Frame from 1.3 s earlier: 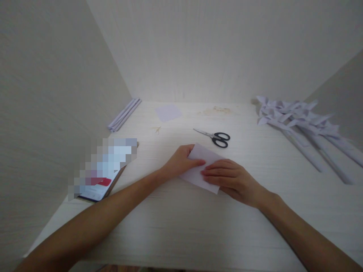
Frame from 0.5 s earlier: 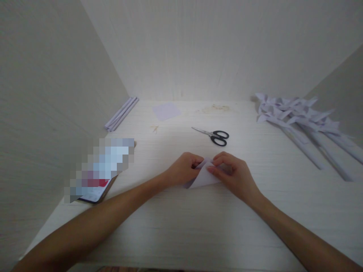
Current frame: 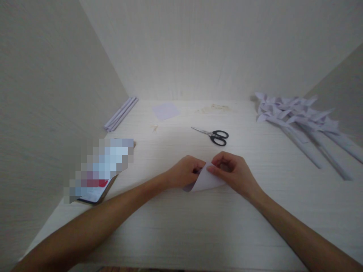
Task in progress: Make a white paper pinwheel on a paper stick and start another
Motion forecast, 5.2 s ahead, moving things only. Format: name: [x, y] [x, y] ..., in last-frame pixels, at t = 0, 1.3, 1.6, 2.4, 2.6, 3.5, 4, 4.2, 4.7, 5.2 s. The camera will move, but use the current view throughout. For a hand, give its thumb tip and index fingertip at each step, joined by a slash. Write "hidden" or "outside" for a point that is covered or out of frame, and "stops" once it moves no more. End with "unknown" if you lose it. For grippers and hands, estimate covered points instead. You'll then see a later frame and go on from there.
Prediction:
white paper square: [206, 178] [209, 180] [210, 183] [209, 183] [209, 188] [212, 192] [217, 174] [217, 167] [212, 164] [210, 163]
left hand: [207, 177]/[204, 183] [213, 176]/[203, 178] [215, 174]/[195, 174] [214, 175]/[199, 177] [214, 178]/[199, 181] [214, 182]/[201, 185] [203, 167]/[201, 171] [202, 159]/[200, 161] [197, 147]/[192, 146] [194, 145]/[198, 143]
right hand: [207, 167]/[213, 166] [209, 167]/[218, 172] [208, 171]/[214, 172] [207, 170]/[212, 173] [205, 175]/[212, 178] [206, 174]/[217, 182] [217, 160]/[230, 169] [221, 154]/[229, 164] [218, 156]/[225, 167] [219, 155]/[224, 165]

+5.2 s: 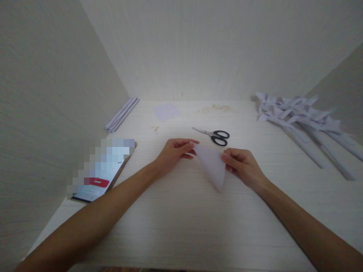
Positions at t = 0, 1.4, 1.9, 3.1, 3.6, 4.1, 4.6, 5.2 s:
white paper square: [212, 163] [211, 163] [199, 165] [205, 184] [223, 173] [212, 159] [194, 151] [192, 159]
left hand: [195, 145]/[199, 143] [194, 138]/[195, 146] [192, 139]/[193, 148] [212, 157]/[207, 168] [218, 161]/[216, 183] [204, 155]/[198, 163] [188, 133]/[187, 141] [186, 134]/[188, 134]
right hand: [220, 155]/[225, 165] [219, 156]/[224, 167] [211, 161]/[217, 174] [211, 160]/[219, 172] [226, 146]/[230, 159] [230, 144]/[230, 155] [214, 161]/[220, 169] [210, 171]/[221, 182]

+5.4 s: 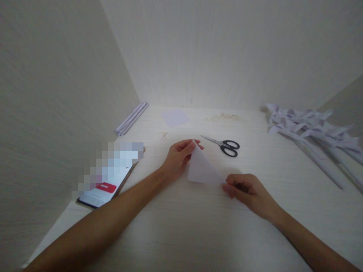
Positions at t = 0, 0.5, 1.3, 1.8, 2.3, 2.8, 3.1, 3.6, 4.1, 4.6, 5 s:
white paper square: [202, 169] [202, 170] [201, 169] [201, 168] [206, 163] [199, 168] [202, 168] [206, 172] [207, 176] [207, 174] [208, 177]
left hand: [197, 143]/[199, 142] [196, 142]/[198, 144] [194, 143]/[198, 145] [195, 141]/[195, 146] [191, 140]/[191, 142] [194, 142]/[194, 146] [201, 143]/[199, 145] [204, 145]/[208, 154] [205, 146]/[208, 157] [201, 144]/[203, 152] [217, 167]/[215, 170]
right hand: [222, 184]/[233, 198] [221, 185]/[234, 197] [220, 185]/[233, 197] [221, 182]/[235, 193] [229, 168]/[236, 179] [216, 182]/[218, 190] [218, 176]/[224, 192] stops

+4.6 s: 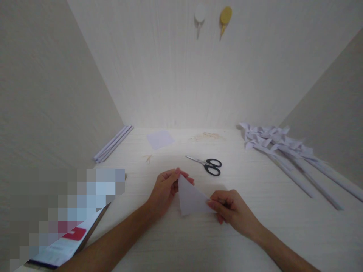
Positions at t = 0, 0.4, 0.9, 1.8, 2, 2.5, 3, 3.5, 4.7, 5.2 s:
white paper square: [191, 199] [193, 203] [195, 208] [199, 213] [201, 211] [202, 222] [190, 200] [195, 216] [199, 184] [195, 178]
left hand: [183, 168]/[186, 176] [200, 191]/[200, 194] [203, 195]/[203, 202] [200, 190]/[200, 197] [183, 170]/[184, 175] [209, 201]/[193, 212] [180, 170]/[180, 185] [201, 187]/[195, 208] [203, 191]/[203, 187] [200, 184]/[200, 182]
right hand: [205, 201]/[215, 215] [205, 201]/[213, 216] [204, 203]/[216, 219] [204, 205]/[223, 217] [205, 206]/[225, 217] [203, 206]/[218, 219] [209, 203]/[219, 217] [202, 210]/[215, 222] [204, 203]/[209, 190] [213, 167]/[213, 166]

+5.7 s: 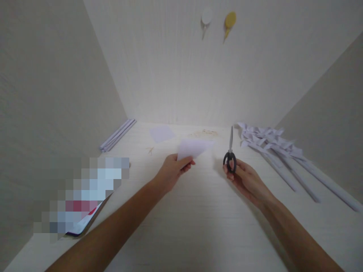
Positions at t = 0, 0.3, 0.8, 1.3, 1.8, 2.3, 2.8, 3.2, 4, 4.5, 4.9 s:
white paper square: [192, 149] [200, 143] [200, 145] [201, 147] [202, 148] [202, 149] [201, 150] [200, 151] [199, 147] [197, 149] [196, 149]
black-handled scissors: [230, 153] [225, 173] [213, 190] stops
left hand: [195, 158]/[193, 162] [202, 152]/[201, 156] [201, 154]/[202, 154] [201, 156]/[202, 155] [201, 157]/[201, 157] [200, 158]/[202, 159] [198, 160]/[201, 161] [197, 161]/[200, 161] [202, 156]/[203, 158] [200, 158]/[202, 160] [199, 158]/[202, 161]
right hand: [228, 161]/[227, 165] [224, 179]/[217, 191] [210, 199]/[217, 216] [207, 202]/[219, 216] [208, 205]/[221, 219] [207, 205]/[220, 218] [206, 206]/[221, 218] [206, 206]/[221, 219] [208, 201]/[218, 215] [207, 203]/[219, 216] [205, 204]/[219, 216]

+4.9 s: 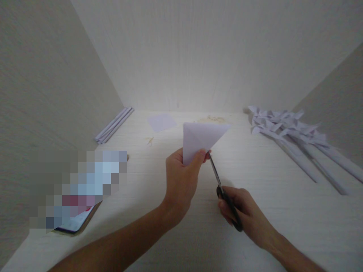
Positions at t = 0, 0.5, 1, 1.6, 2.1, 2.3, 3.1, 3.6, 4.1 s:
white paper square: [200, 138] [198, 140] [200, 136] [214, 152] [210, 153] [207, 149] [209, 155] [208, 166] [207, 159]
black-handled scissors: [222, 190] [221, 189] [223, 188] [255, 162] [262, 154] [253, 144] [248, 149] [245, 152] [247, 153]
left hand: [205, 149]/[208, 151] [205, 149]/[207, 150] [205, 146]/[208, 146] [214, 166]/[215, 165] [209, 161]/[212, 170] [204, 156]/[210, 167] [199, 151]/[204, 170] [200, 161]/[202, 156] [198, 153]/[200, 153]
right hand: [213, 201]/[228, 214] [214, 200]/[229, 213] [216, 198]/[228, 214] [242, 168]/[234, 178] [247, 157]/[244, 165] [240, 145]/[234, 153] [227, 154]/[231, 153] [222, 160]/[228, 158] [222, 158]/[229, 158]

